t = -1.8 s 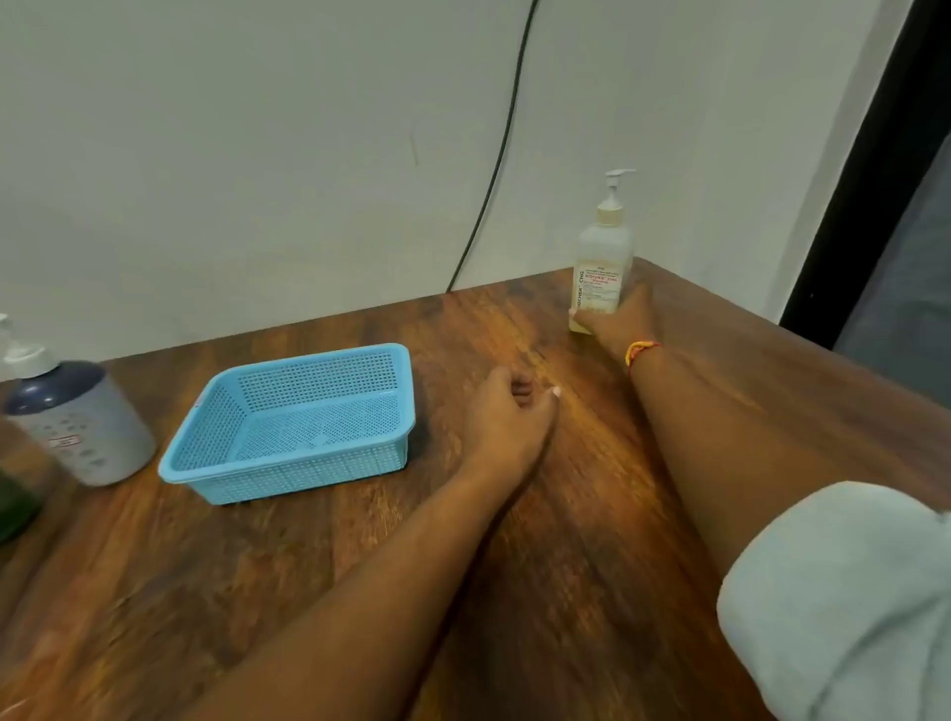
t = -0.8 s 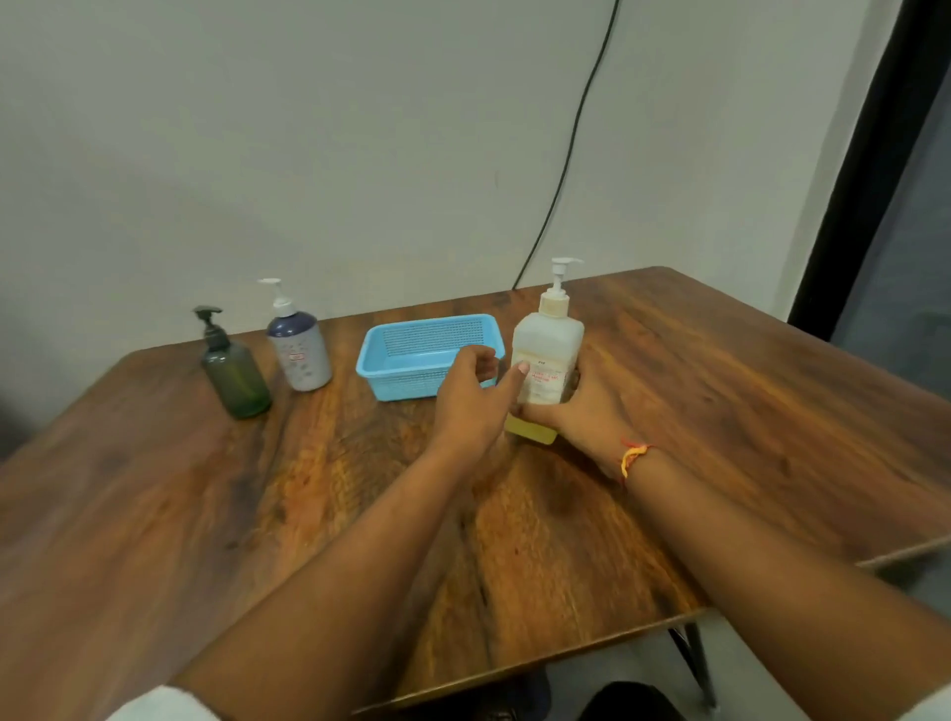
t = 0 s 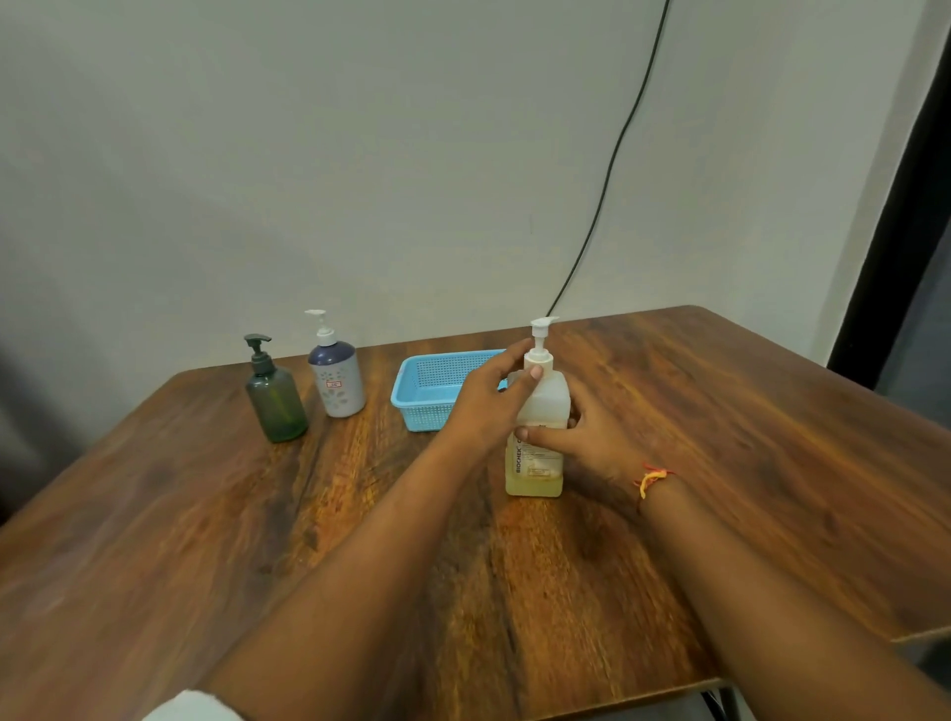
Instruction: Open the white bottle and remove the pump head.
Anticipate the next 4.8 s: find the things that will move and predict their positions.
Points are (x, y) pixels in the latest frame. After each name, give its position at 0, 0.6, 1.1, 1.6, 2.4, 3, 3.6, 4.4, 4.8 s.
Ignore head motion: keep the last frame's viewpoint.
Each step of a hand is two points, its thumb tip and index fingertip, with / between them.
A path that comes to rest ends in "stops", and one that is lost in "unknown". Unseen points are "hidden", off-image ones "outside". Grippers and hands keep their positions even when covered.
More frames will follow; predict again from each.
white pump head with tube: (539, 358) (537, 361) (541, 362) (546, 360) (546, 358) (547, 337) (499, 266) (423, 251) (490, 437)
left hand: (539, 363)/(533, 337) (554, 365)/(532, 357) (561, 365)/(553, 359) (573, 362)/(544, 346) (585, 363)/(556, 348) (565, 344)/(544, 336) (503, 258)/(501, 256) (423, 233)/(428, 240) (499, 414)/(486, 430)
right hand: (516, 436)/(531, 381) (518, 438)/(537, 379) (522, 437)/(542, 377) (528, 435)/(543, 375) (527, 435)/(543, 377) (532, 431)/(550, 377) (529, 433)/(549, 373) (532, 436)/(557, 374) (532, 432)/(557, 370)

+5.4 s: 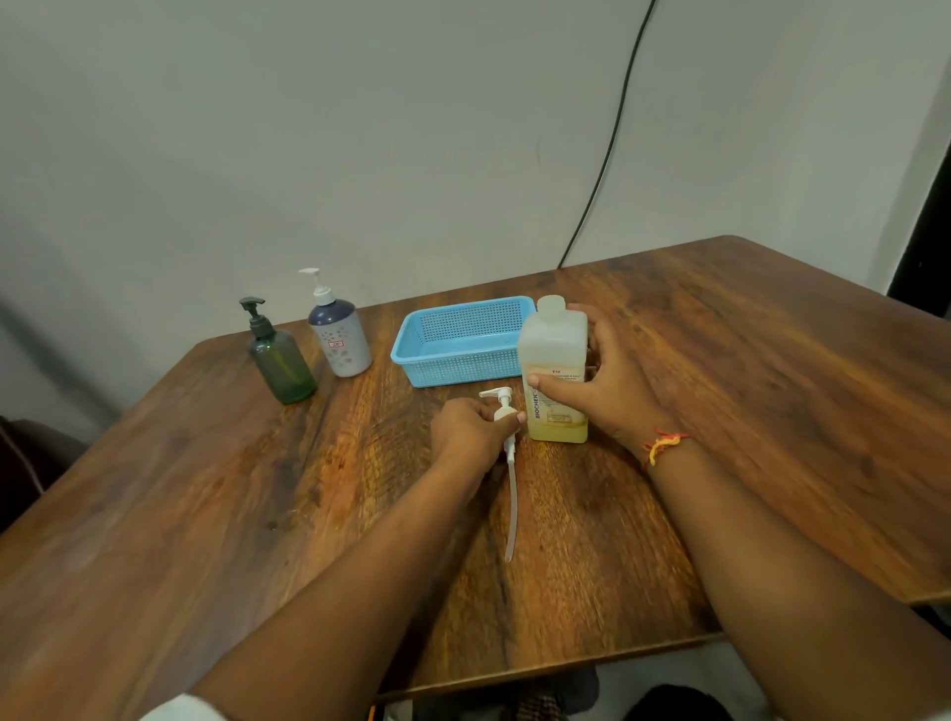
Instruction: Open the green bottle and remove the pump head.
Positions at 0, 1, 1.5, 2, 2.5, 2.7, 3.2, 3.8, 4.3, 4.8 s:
white pump head with tube: (508, 433) (507, 527) stops
green bottle: (282, 367) (282, 367) (276, 360) (317, 384) (406, 425) (424, 428) (442, 427) stops
dark green pump head with tube: (260, 324) (260, 324) (260, 324) (290, 336) (380, 371) (400, 370) (414, 370) (413, 369) (410, 368) (406, 335)
left hand: (521, 412)/(508, 433) (363, 409)/(345, 415) (296, 367)/(251, 370) (327, 376)/(297, 360) (415, 419)/(395, 371) (417, 388)/(415, 357) (435, 381)/(437, 364) (455, 372)/(442, 361) (454, 372)/(443, 358) (430, 350)/(415, 344)
right hand: (530, 382)/(562, 310) (368, 413)/(393, 394) (308, 393)/(336, 376) (322, 406)/(350, 366) (396, 452)/(414, 367) (410, 454)/(427, 363) (426, 454)/(439, 363) (426, 456)/(445, 367) (426, 455)/(444, 363) (428, 447)/(453, 359)

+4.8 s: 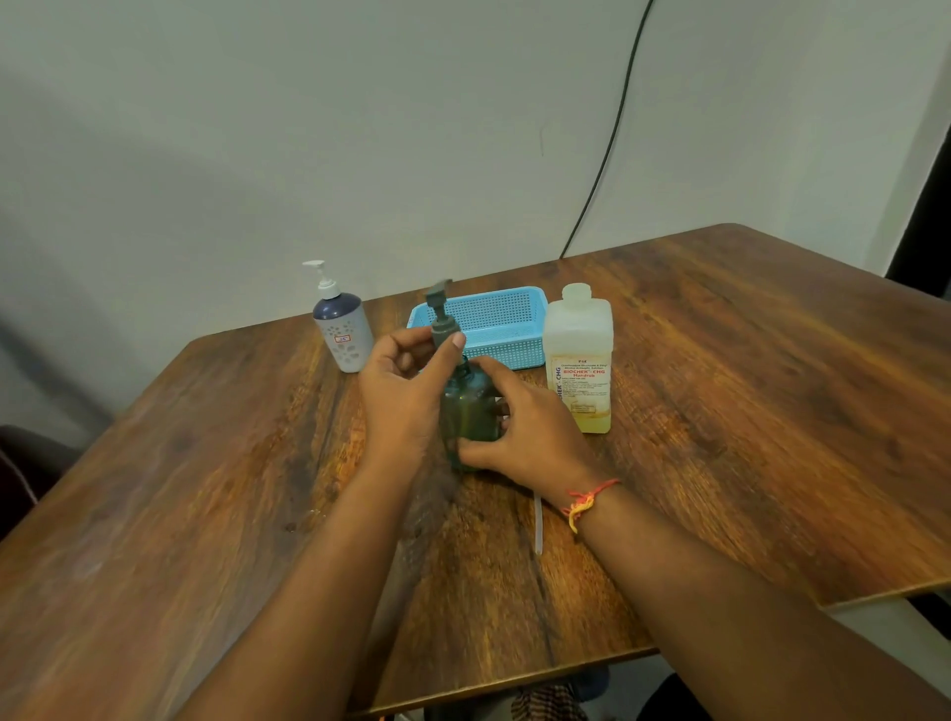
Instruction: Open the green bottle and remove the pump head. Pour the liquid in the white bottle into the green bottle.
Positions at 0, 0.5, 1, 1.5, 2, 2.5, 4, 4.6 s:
white translucent bottle: (580, 364) (580, 364) (580, 364) (580, 364) (580, 364) (580, 364) (536, 333) (546, 319)
green bottle: (471, 416) (466, 417) (468, 415) (466, 411) (464, 412) (467, 411) (463, 393) (463, 395)
dark green pump head with tube: (444, 326) (356, 242) (387, 390) (398, 406) (375, 411) stops
left hand: (455, 342)/(437, 336) (362, 239)/(357, 251) (409, 373)/(395, 384) (408, 400)/(402, 412) (395, 392)/(381, 381) (498, 403)/(441, 354) (491, 390)/(439, 344) (491, 392)/(440, 345)
right hand: (453, 442)/(474, 351) (448, 444)/(470, 354) (449, 441)/(474, 349) (448, 439)/(476, 346) (462, 406)/(486, 351) (540, 346)/(616, 309) (522, 363)/(531, 293) (538, 351)/(523, 286)

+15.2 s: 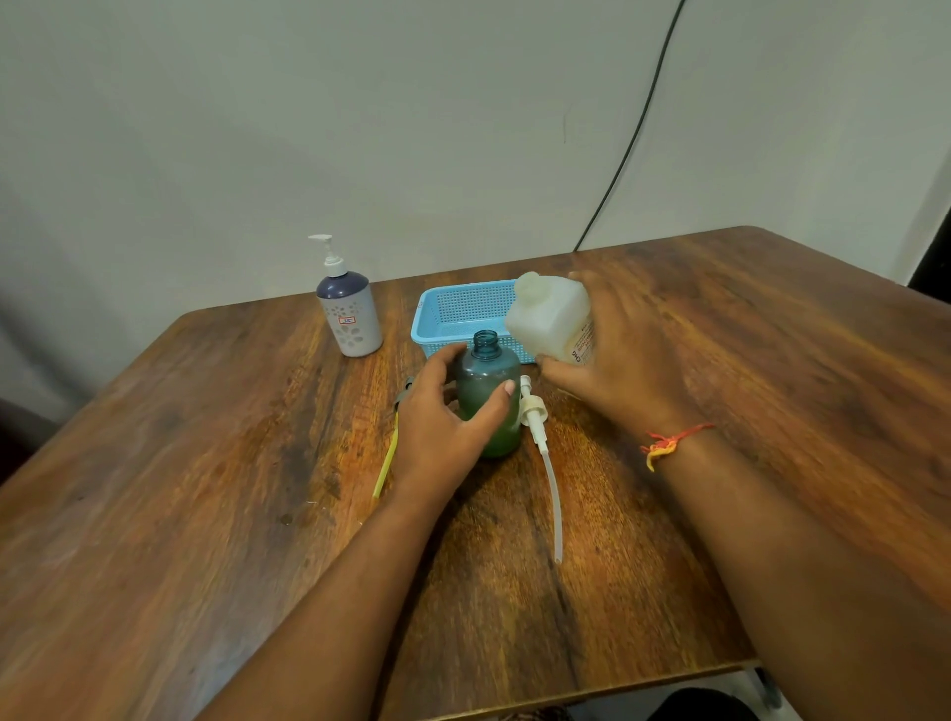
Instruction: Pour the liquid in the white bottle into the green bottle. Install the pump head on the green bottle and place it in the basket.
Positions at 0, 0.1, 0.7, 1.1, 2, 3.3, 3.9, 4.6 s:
white translucent bottle: (557, 324) (565, 342) (580, 347) (581, 338) stops
dark green pump head with tube: (400, 403) (400, 403) (400, 403) (400, 403) (408, 399) (335, 288) (448, 318) (476, 341)
left hand: (509, 386)/(467, 339) (508, 386)/(466, 339) (514, 392)/(467, 340) (513, 401)/(461, 340) (422, 406)/(422, 389) (339, 300)/(318, 293) (456, 340)/(433, 309) (468, 358)/(480, 325)
right hand: (539, 361)/(573, 278) (542, 355)/(585, 278) (553, 340)/(619, 279) (499, 364)/(517, 327) (474, 411)/(491, 340) (463, 425)/(475, 349) (458, 421)/(476, 345) (469, 419)/(485, 346)

